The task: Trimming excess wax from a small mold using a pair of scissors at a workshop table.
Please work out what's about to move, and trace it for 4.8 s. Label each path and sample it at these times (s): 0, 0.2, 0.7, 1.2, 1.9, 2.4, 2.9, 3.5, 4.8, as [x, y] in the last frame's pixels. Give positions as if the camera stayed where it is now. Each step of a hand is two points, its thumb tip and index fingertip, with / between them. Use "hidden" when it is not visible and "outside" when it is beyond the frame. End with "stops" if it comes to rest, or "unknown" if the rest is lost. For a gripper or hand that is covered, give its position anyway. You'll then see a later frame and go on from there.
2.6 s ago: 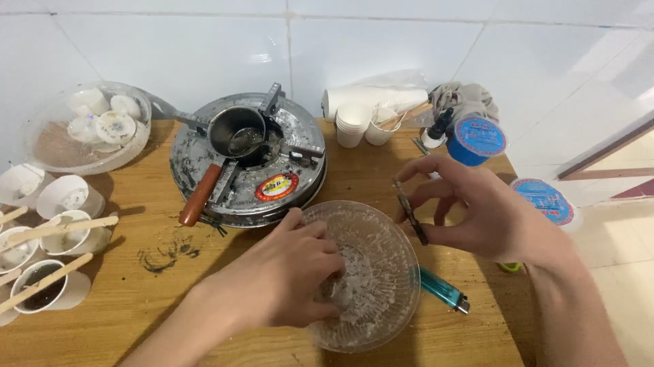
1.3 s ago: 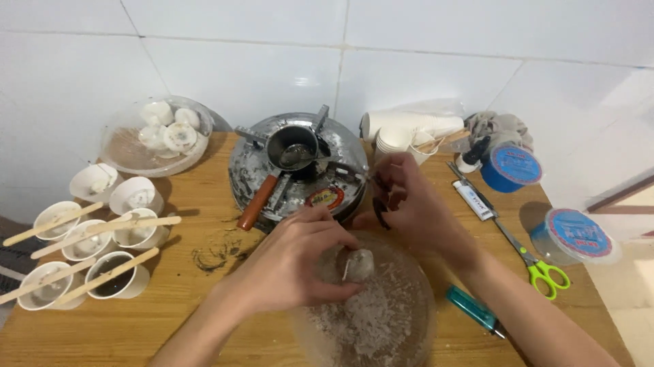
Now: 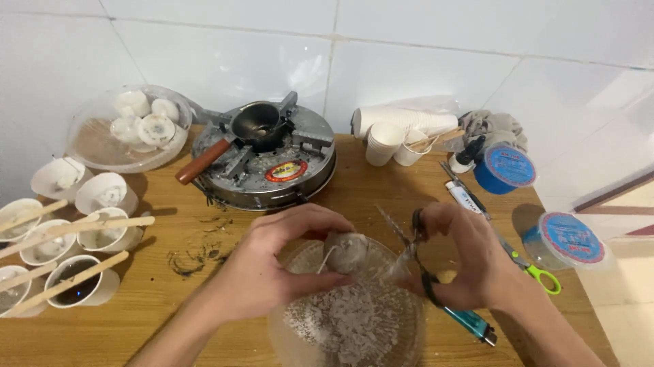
black-handled scissors: [411, 252] [404, 261] [393, 267] [396, 264] [399, 271] stops
small grey wax candle with wick: [347, 252] [347, 251] [353, 262] [350, 260] [351, 266] [346, 259] [352, 266] stops
right hand: [401, 282]/[423, 228] [389, 291]/[433, 251] [379, 287]/[425, 270] [389, 275]/[441, 276] [396, 280]/[440, 289] [397, 280]/[443, 289] [399, 275]/[438, 291] [383, 291]/[436, 293] [390, 282]/[441, 299]

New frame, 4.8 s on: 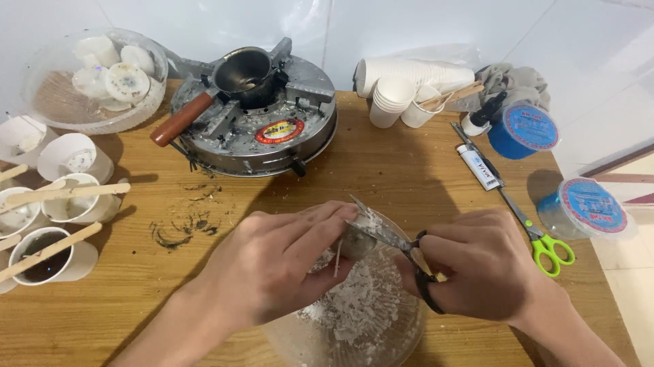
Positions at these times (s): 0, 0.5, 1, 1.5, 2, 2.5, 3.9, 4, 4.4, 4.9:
black-handled scissors: [405, 246] [418, 301] [399, 305] [399, 323] [403, 329] [403, 329] [427, 319] [425, 321] [412, 329] [414, 332]
small grey wax candle with wick: [355, 240] [364, 263] [354, 276] [348, 279] [355, 285] [357, 290] [348, 268] [349, 266] [363, 275] [350, 253]
left hand: [351, 254]/[350, 214] [356, 283]/[347, 235] [338, 286]/[339, 244] [342, 294]/[333, 253] [348, 297]/[340, 257] [356, 303]/[342, 262] [362, 294]/[332, 241] [365, 293]/[331, 241] [370, 298]/[346, 248] [344, 282]/[335, 224]
right hand: [396, 256]/[453, 274] [441, 332]/[471, 333] [373, 349]/[466, 342] [379, 355]/[459, 362] [382, 362]/outside outside [384, 350]/[467, 366] [397, 359]/outside outside/[465, 362] outside/[476, 366]

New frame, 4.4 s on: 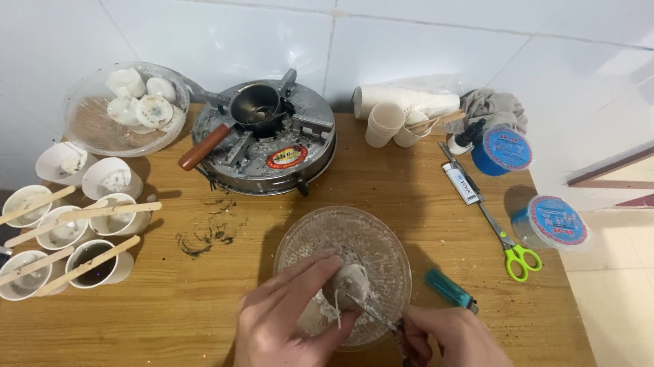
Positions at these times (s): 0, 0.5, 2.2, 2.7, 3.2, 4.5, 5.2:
black-handled scissors: [392, 326] [396, 329] [406, 298] [409, 297] [412, 295] [392, 320] [391, 322]
small grey wax candle with wick: [350, 284] [341, 265] [327, 268] [327, 268] [327, 268] [333, 267] [349, 280]
left hand: [354, 303]/[336, 265] [336, 289]/[329, 244] unknown
right hand: outside/[434, 353] [374, 366]/[446, 357] [405, 333]/[440, 334] [449, 314]/[459, 318] [388, 326]/[444, 330] [382, 356]/[437, 351] [388, 362]/[442, 354]

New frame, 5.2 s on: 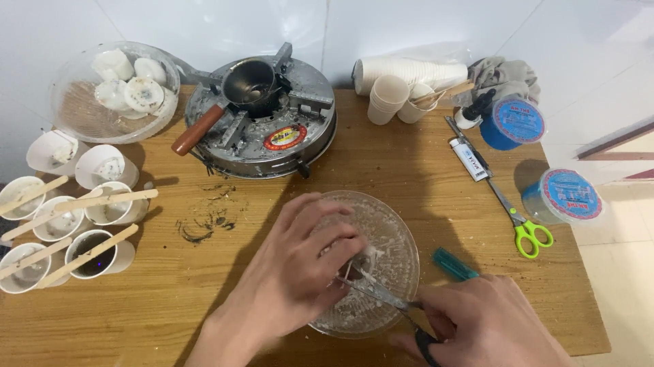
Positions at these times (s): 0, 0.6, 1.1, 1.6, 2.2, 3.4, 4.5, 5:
black-handled scissors: [400, 304] [404, 314] [417, 300] [403, 308] [400, 310] [406, 313] [400, 312] [400, 312]
small grey wax candle with wick: [356, 264] [360, 267] [361, 256] [353, 259] [360, 270] [366, 273] [357, 266] [355, 261]
left hand: [349, 277]/[363, 248] [358, 282]/[365, 251] [360, 272]/[359, 235] [356, 277]/[353, 237] [359, 288]/[354, 243] [353, 285]/[357, 253] [347, 276]/[347, 246] [342, 274]/[345, 245]
right hand: [398, 343]/[453, 333] [401, 356]/[448, 340] [393, 341]/[454, 337] [377, 335]/[442, 344] [364, 340]/[441, 349] [374, 348]/[446, 353] [367, 350]/[441, 353] [371, 342]/[444, 352]

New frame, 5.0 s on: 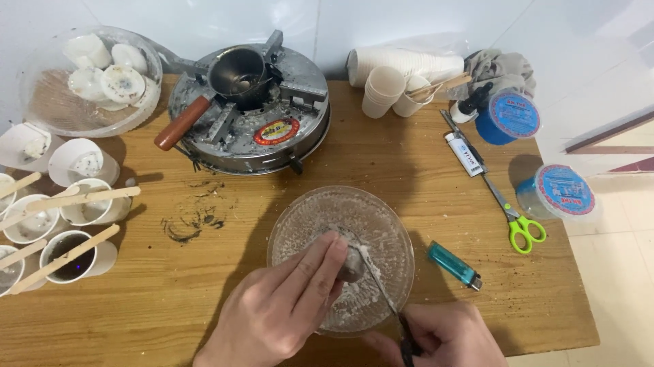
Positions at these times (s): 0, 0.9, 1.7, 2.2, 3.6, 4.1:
black-handled scissors: [394, 311] [393, 313] [392, 312] [394, 308] [398, 301] [409, 298]
small grey wax candle with wick: [350, 263] [353, 274] [350, 268] [356, 277] [350, 265] [347, 266]
left hand: [336, 276]/[339, 247] [347, 291]/[341, 250] [344, 283]/[339, 249] [349, 294]/[343, 256] [341, 284]/[340, 239] [344, 286]/[341, 237]
right hand: [365, 342]/[439, 351] [361, 342]/[434, 348] [364, 331]/[432, 348] [364, 336]/[431, 348] [376, 329]/[439, 341] [373, 335]/[446, 338]

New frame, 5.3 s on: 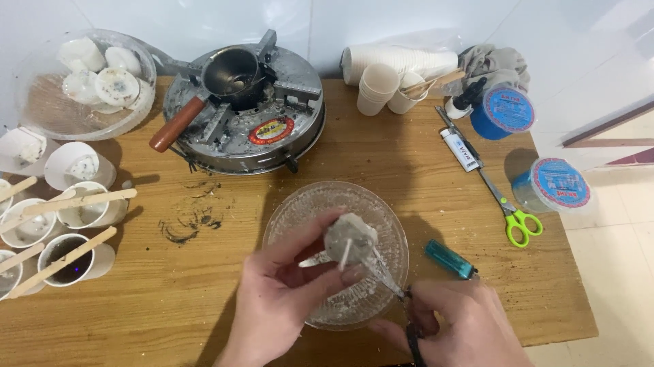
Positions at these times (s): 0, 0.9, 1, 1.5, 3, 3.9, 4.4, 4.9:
small grey wax candle with wick: [349, 240] [341, 243] [336, 243] [352, 254] [344, 262] [341, 253] [352, 249] [344, 248]
left hand: [358, 277]/[344, 215] [348, 272]/[336, 231] [346, 268]/[331, 230] [344, 275]/[345, 231] [336, 278]/[337, 235] [333, 269]/[327, 228] [338, 265]/[335, 223] [333, 263]/[328, 221]
right hand: [369, 327]/[434, 333] [362, 321]/[430, 332] [368, 316]/[433, 331] [357, 348]/[426, 333] [371, 323]/[429, 334] [368, 311]/[425, 331] [368, 317]/[430, 325] [369, 320]/[426, 317]

